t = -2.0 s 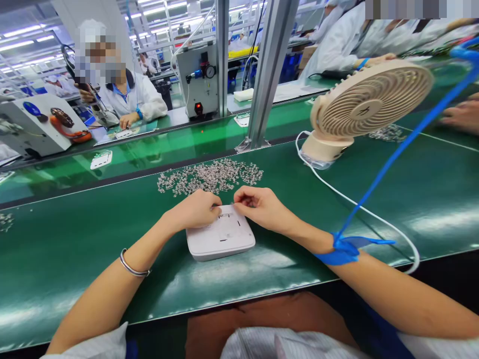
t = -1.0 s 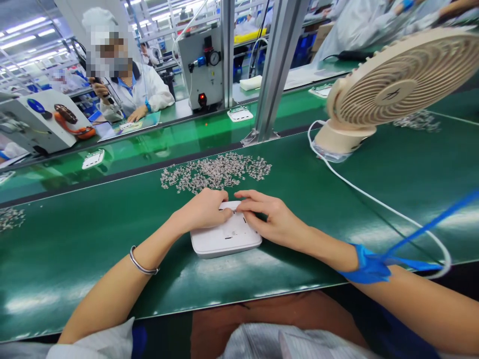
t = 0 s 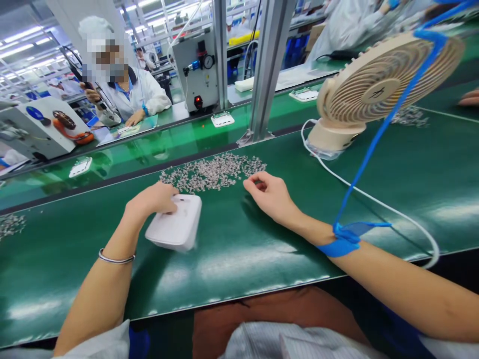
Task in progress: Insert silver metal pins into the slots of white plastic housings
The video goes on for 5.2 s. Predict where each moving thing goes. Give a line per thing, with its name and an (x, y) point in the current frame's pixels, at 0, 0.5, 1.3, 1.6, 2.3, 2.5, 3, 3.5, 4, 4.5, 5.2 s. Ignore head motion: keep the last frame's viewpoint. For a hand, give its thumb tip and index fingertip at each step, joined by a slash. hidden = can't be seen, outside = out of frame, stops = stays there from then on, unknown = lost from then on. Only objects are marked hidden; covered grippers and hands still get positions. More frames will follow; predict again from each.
white plastic housing: (175, 222) (153, 223) (108, 225) stops
right hand: (245, 181)/(248, 188) (241, 188)/(242, 192) (238, 174)/(235, 177) (241, 176)/(238, 177) (225, 198)/(222, 204) (224, 198)/(223, 205) (232, 184)/(232, 192) (249, 171)/(242, 173) (221, 200)/(221, 204) (224, 199)/(226, 207) (252, 165)/(250, 172)

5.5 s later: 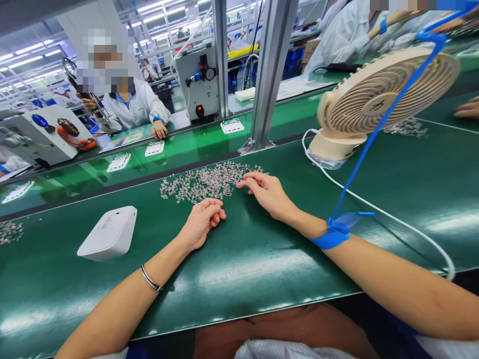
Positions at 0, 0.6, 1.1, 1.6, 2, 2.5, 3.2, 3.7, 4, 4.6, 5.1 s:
left hand: (223, 207)/(222, 204) (224, 208)/(224, 205) (224, 208)/(224, 205) (223, 210)/(225, 207) (222, 210)/(224, 207) (228, 215)/(231, 216) (242, 235)/(245, 243) (241, 229)/(245, 238) (223, 204)/(231, 213) (215, 208)/(217, 211) (220, 209)/(221, 213)
right hand: (247, 180)/(241, 182) (221, 171)/(218, 161) (218, 179)/(215, 163) (208, 185)/(203, 178) (210, 185)/(209, 176) (239, 174)/(238, 174) (239, 187)/(236, 186) (235, 187)/(232, 188) (232, 188)/(228, 192) (221, 208)/(214, 212) (225, 209)/(224, 214)

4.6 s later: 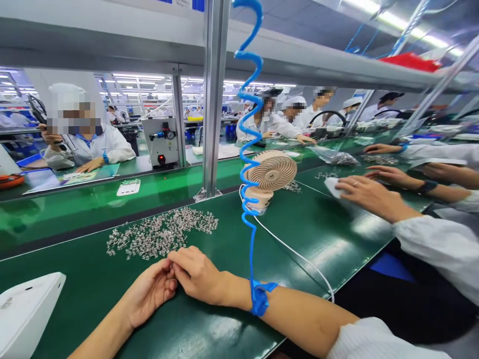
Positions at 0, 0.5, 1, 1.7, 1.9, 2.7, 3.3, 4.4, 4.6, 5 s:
white plastic housing: (335, 186) (335, 186) (293, 211) (272, 216) (220, 280) (188, 332) (178, 308) (181, 302) stops
left hand: (172, 263)/(174, 267) (177, 264)/(177, 269) (180, 262)/(182, 268) (178, 259)/(182, 265) (172, 252)/(177, 254) outside/(211, 298) (222, 327)/(199, 285) (223, 324)/(201, 283) (222, 325)/(202, 283) (222, 320)/(202, 282)
right hand: (177, 264)/(169, 269) (181, 264)/(180, 269) (278, 215)/(278, 214) (273, 231)/(269, 231) (250, 291)/(242, 292) (209, 264)/(204, 264) (208, 272)/(208, 280) (217, 283)/(205, 282) (217, 283)/(205, 281) (214, 279)/(209, 284)

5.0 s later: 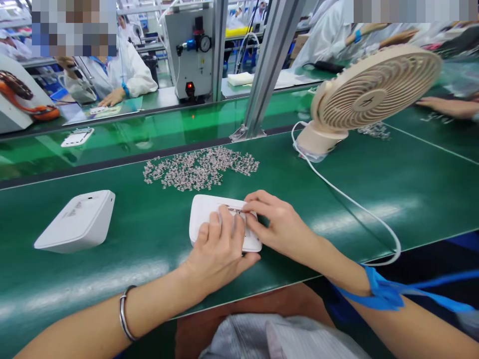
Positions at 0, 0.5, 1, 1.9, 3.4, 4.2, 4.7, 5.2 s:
white plastic housing: (225, 223) (162, 228) (126, 218) (65, 202) stops
left hand: (255, 247)/(237, 215) (194, 217)/(182, 218) unknown
right hand: (251, 213)/(244, 217) (246, 198)/(247, 200) (240, 200)/(241, 200) (227, 177)/(224, 184) (215, 170)/(224, 155) (239, 148)/(228, 156) (232, 151)/(226, 148) (230, 155)/(225, 149)

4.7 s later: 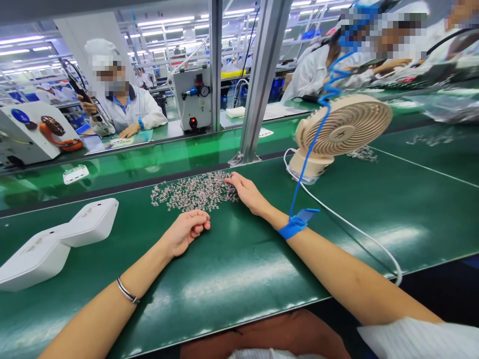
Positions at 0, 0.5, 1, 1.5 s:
right hand: (231, 176)/(227, 174) (229, 180)/(226, 174) (237, 175)/(236, 169) (220, 199)/(218, 197)

